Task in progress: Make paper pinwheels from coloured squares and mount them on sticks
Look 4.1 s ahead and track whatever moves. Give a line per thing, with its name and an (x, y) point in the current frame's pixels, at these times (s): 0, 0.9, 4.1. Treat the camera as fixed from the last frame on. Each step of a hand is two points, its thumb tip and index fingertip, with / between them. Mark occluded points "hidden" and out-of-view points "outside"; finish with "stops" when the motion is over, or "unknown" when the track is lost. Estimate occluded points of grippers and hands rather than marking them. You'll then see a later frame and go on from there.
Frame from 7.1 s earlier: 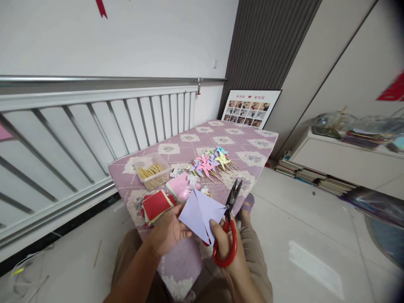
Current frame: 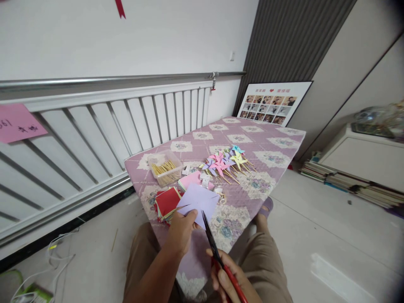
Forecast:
lavender paper square: (198, 205) (200, 206) (205, 244)
red-handled scissors: (217, 257) (219, 256) (241, 202)
left hand: (199, 209)/(198, 209) (202, 210)/(199, 208) (201, 246)/(202, 236)
right hand: (241, 211)/(230, 206) (212, 270)/(206, 249) (212, 234)/(211, 234)

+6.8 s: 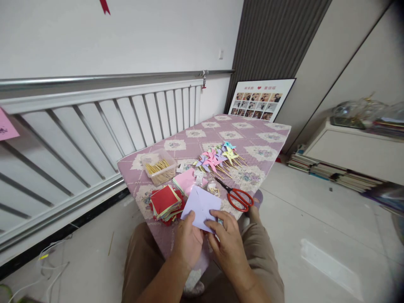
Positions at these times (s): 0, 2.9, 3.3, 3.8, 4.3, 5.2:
lavender paper square: (201, 209) (205, 216) (205, 216) (208, 215) stops
right hand: (213, 228)/(205, 224) (215, 227)/(212, 225) (215, 228)/(211, 226) (213, 230)/(209, 229) (211, 231)/(211, 234) (214, 222)/(218, 230)

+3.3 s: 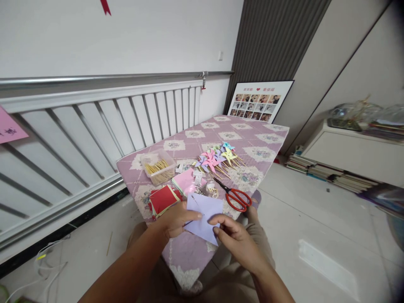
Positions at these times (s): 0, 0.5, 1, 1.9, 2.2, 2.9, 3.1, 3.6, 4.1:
lavender paper square: (203, 215) (206, 214) (209, 214) (209, 214) (209, 214) (211, 215) (213, 211) (214, 194) (210, 192)
right hand: (213, 227)/(209, 225) (211, 229)/(207, 228) (210, 230)/(209, 233) (212, 221)/(217, 229) (212, 221)/(217, 229) (224, 213)/(222, 203) (215, 211)/(211, 209) (221, 182)/(216, 180) (208, 191)/(206, 191)

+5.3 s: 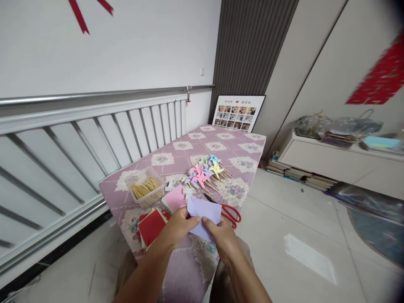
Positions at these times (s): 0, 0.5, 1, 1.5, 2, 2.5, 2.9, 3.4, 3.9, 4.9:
lavender paper square: (203, 215) (203, 218) (198, 217) (199, 222) (198, 222) (197, 222) (197, 221) (198, 221) (198, 225) (201, 223)
left hand: (200, 219)/(203, 214) (199, 219)/(201, 215) (194, 215)/(196, 212) (195, 222)/(197, 220) (195, 225)/(198, 224) (194, 226)/(198, 224) (196, 226)/(198, 225) (197, 226)/(200, 222) (194, 227)/(197, 226) (194, 224)/(194, 224)
right hand: (202, 216)/(202, 213) (202, 218)/(201, 215) (211, 226)/(213, 222) (206, 241)/(199, 237) (201, 234)/(202, 242) (199, 231)/(204, 239) (201, 230)/(206, 239) (201, 228)/(207, 239) (210, 224)/(216, 214) (198, 225)/(199, 228)

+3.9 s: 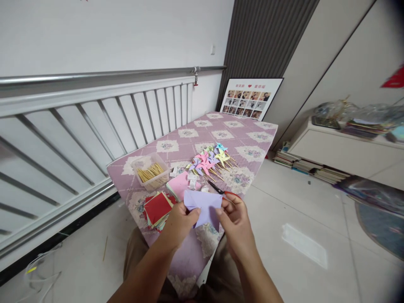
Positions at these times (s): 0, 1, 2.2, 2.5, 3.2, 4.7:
lavender paper square: (203, 208) (206, 207) (199, 203) (197, 202) (202, 202) (203, 201)
left hand: (200, 210)/(202, 210) (199, 207)/(199, 207) (198, 201)/(198, 199) (194, 199)/(195, 195) (200, 202)/(202, 201) (201, 203)/(202, 203)
right hand: (216, 207)/(222, 199) (203, 208)/(204, 211) (206, 206)/(205, 202) (212, 212)/(212, 206) (204, 212)/(203, 215) (207, 206)/(210, 216)

